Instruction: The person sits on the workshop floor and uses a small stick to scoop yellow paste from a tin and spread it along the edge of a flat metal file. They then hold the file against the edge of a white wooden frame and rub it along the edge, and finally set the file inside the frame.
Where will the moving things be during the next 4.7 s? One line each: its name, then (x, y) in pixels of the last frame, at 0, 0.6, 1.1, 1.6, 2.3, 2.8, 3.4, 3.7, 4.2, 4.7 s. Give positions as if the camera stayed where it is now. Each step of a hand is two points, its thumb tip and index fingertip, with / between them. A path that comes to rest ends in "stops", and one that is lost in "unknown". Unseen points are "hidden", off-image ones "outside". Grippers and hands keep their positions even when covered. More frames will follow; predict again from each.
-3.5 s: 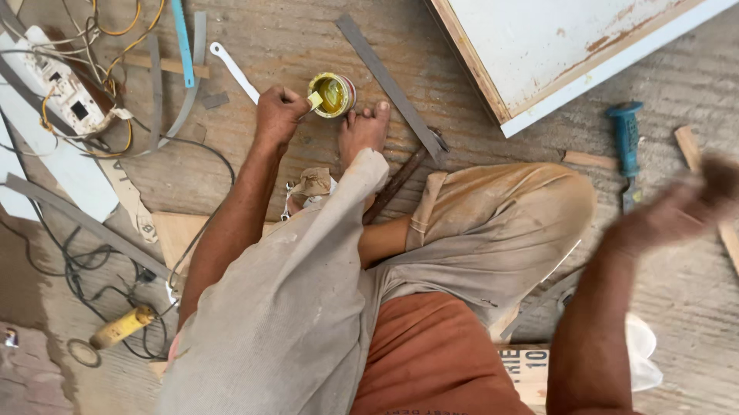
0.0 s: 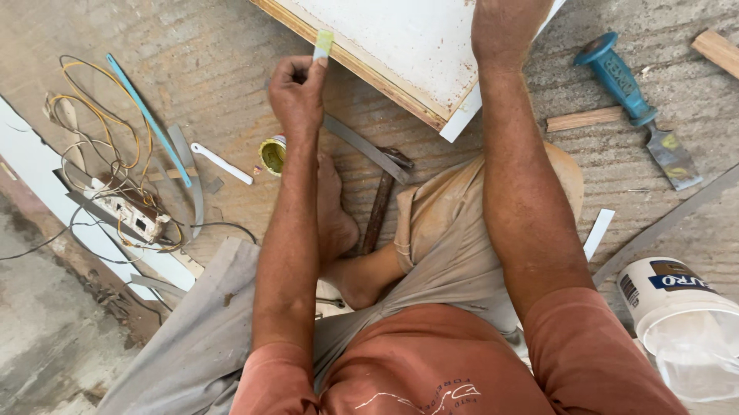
small flat spreader stick with yellow tip: (322, 48) (234, 43) (264, 159) (273, 163) (281, 123) (278, 14) (328, 48) (416, 109) (426, 117) (439, 115)
left hand: (325, 37)/(318, 46) (231, 32)/(232, 36) (258, 150)/(259, 155) (267, 152)/(270, 157) (270, 114)/(264, 105) (276, 2)/outside (320, 40)/(320, 40) (406, 99)/(404, 102) (420, 113)/(414, 107) (429, 109)/(423, 105)

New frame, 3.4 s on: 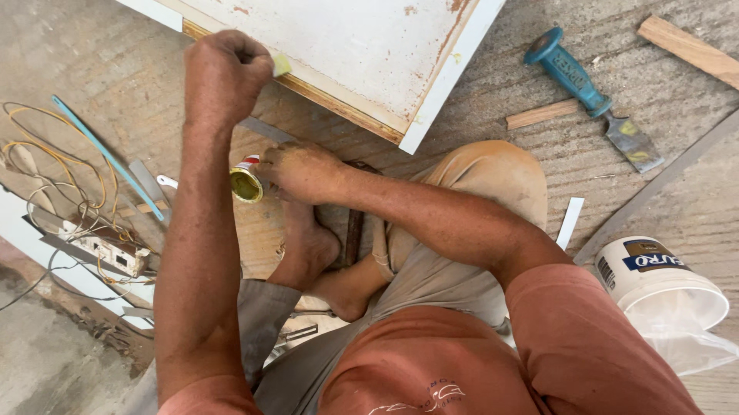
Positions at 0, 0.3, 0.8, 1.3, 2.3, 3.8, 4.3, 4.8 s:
small flat spreader stick with yellow tip: (276, 66) (375, 117) (385, 125) (397, 123) (377, 137) hidden hidden hidden
left hand: (266, 59)/(267, 59) (364, 108)/(363, 111) (379, 122)/(372, 117) (387, 118)/(381, 114) (377, 136)/(369, 128) (283, 77)/(284, 73) (325, 110)/(323, 106) (205, 111)/(213, 100)
right hand: (280, 194)/(260, 172) (299, 202)/(283, 184) (309, 209)/(292, 191) (318, 210)/(302, 191) (337, 252)/(320, 233) (321, 232)/(302, 210) (318, 233)/(304, 213) (310, 158)/(298, 129)

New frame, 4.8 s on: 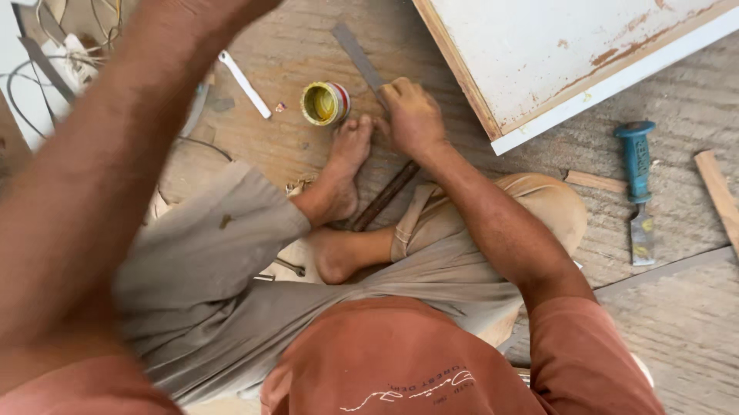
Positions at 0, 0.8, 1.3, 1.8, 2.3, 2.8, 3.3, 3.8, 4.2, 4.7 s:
small flat spreader stick with yellow tip: hidden hidden hidden hidden (303, 98) (269, 84) (287, 87) (316, 92) (348, 100) (375, 114)
long flat dark grey strip (file): (376, 86) (376, 86) (376, 86) (376, 86) (376, 86) (381, 93) (408, 89) (404, 130) (409, 174) (474, 240)
left hand: (352, 21)/(351, 19) (327, 82)/(330, 80) (337, 102)/(340, 101) (335, 100)/(338, 94) (294, 85)/(291, 79) (253, 74)/(253, 69) (274, 91)/(271, 86) (298, 98)/(298, 92) (322, 120)/(321, 106) (342, 134)/(354, 100)
right hand: (377, 122)/(384, 92) (343, 138)/(344, 64) (321, 123)/(327, 42) (317, 118)/(322, 39) (319, 116)/(321, 39) (381, 119)/(391, 69) (414, 114)/(422, 72) (413, 142)/(398, 138) (408, 190)/(415, 134) (494, 222)/(472, 185)

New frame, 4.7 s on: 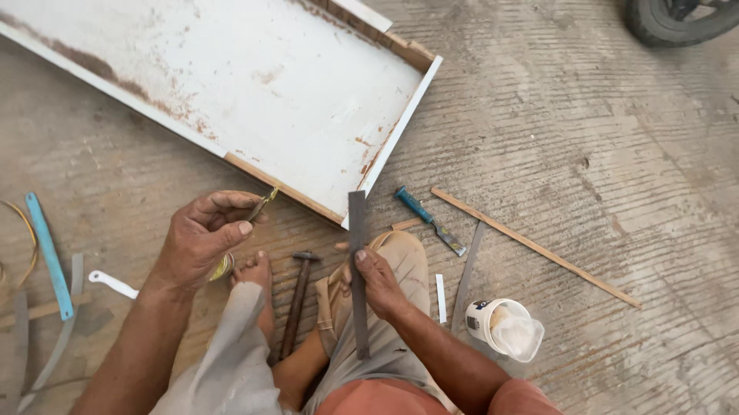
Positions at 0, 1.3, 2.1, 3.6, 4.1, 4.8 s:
small flat spreader stick with yellow tip: (262, 205) (376, 205) (354, 229) (359, 227) (352, 198) (339, 222)
long flat dark grey strip (file): (359, 274) (382, 301) (381, 304) (380, 308) (374, 310) (372, 309)
left hand: (246, 225)/(247, 202) (357, 228)/(365, 201) (327, 242)/(348, 228) (339, 237)/(348, 224) (333, 218)/(339, 203) (328, 229)/(329, 219)
right hand: (361, 253)/(338, 249) (400, 248)/(381, 233) (373, 261)/(366, 235) (376, 264)/(365, 239) (365, 268)/(354, 244) (366, 273)/(356, 250)

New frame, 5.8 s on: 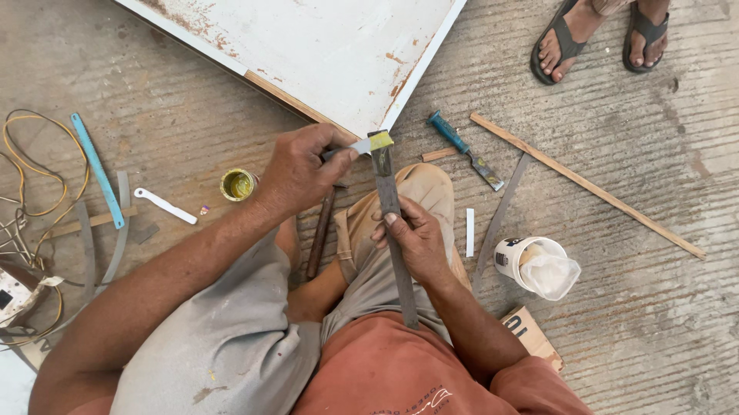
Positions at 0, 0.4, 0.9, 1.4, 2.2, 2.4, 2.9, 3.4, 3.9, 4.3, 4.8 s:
small flat spreader stick with yellow tip: (363, 146) (356, 140) (362, 151) (371, 160) (362, 154) (368, 175) (376, 195) (378, 185) (377, 212) (361, 171) (364, 178)
left hand: (352, 156)/(348, 153) (342, 149)/(339, 147) (349, 160)/(346, 156) (359, 166)/(356, 162) (352, 165)/(347, 161) (357, 174)/(354, 169) (364, 197)/(362, 190) (360, 189)/(357, 183) (352, 223)/(352, 219) (354, 175)/(349, 169) (360, 190)/(351, 186)
right hand: (390, 216)/(381, 200) (390, 215)/(379, 207) (393, 215)/(385, 197) (390, 217)/(382, 199) (395, 218)/(387, 203) (394, 217)/(386, 203) (393, 228)/(386, 211) (389, 233)/(385, 211) (391, 246)/(390, 219) (387, 241)/(382, 224) (387, 240)/(383, 220)

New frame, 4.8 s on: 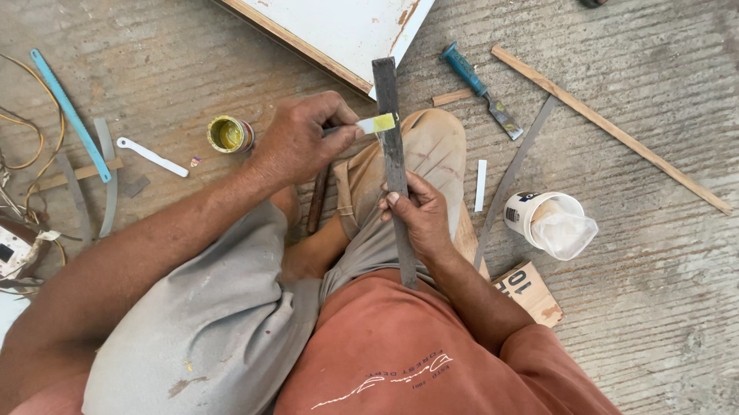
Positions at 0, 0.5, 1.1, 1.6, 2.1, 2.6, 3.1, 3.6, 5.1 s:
small flat spreader stick with yellow tip: (366, 126) (375, 154) (348, 90) (375, 162) (298, 89) hidden hidden hidden (252, 143)
long flat dark grey strip (file): (396, 174) (399, 174) (396, 176) (394, 175) (398, 176) (376, 159) (367, 158) (370, 162) (366, 155)
left hand: (361, 139)/(351, 135) (363, 151)/(355, 146) (341, 100)/(334, 96) (362, 165)/(363, 152) (285, 99)/(274, 71) (224, 128)/(227, 124) (239, 134)/(238, 126) (244, 133)/(244, 129) (246, 138)/(245, 135)
right hand: (391, 195)/(387, 172) (394, 194)/(391, 172) (391, 196)/(386, 181) (390, 196)/(387, 174) (395, 210)/(391, 189) (385, 196)/(378, 178) (378, 195)/(371, 175) (379, 197)/(373, 177) (375, 192)/(369, 172)

